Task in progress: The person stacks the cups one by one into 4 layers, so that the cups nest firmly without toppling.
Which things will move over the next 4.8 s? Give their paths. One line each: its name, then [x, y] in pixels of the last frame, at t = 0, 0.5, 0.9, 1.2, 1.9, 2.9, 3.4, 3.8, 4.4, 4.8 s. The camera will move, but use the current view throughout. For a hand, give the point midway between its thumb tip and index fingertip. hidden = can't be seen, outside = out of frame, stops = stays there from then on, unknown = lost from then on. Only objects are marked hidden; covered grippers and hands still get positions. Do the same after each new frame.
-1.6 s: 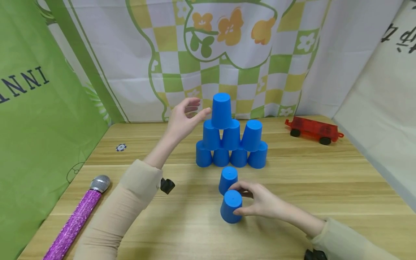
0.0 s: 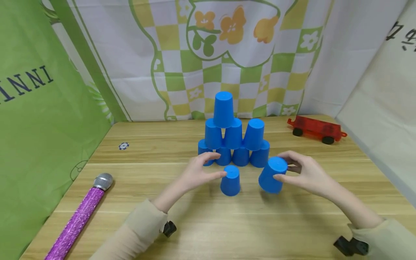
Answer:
blue plastic cup: [273, 175] [287, 152] [287, 131] [280, 116] [256, 107] [249, 109] stops
blue plastic cup: [231, 181] [231, 181] [231, 180] [231, 180] [230, 182] [200, 153] [198, 139] [199, 114] [213, 83] [223, 78]
left hand: [226, 163] [234, 171] [236, 173] [235, 173] [233, 174] [201, 145] [197, 130] [199, 104] [214, 70] [225, 65]
right hand: [277, 167] [294, 143] [292, 122] [285, 107] [260, 97] unknown

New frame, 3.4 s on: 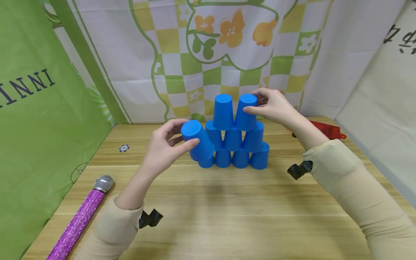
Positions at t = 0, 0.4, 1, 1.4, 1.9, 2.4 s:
blue plastic cup: [198, 141] [199, 117] [212, 86] [222, 81] [234, 77] [236, 80]
left hand: [197, 132] [199, 106] [214, 73] [225, 68] [237, 65] [239, 68]
right hand: [249, 104] [249, 104] [262, 102] [278, 116] [280, 140] [279, 151]

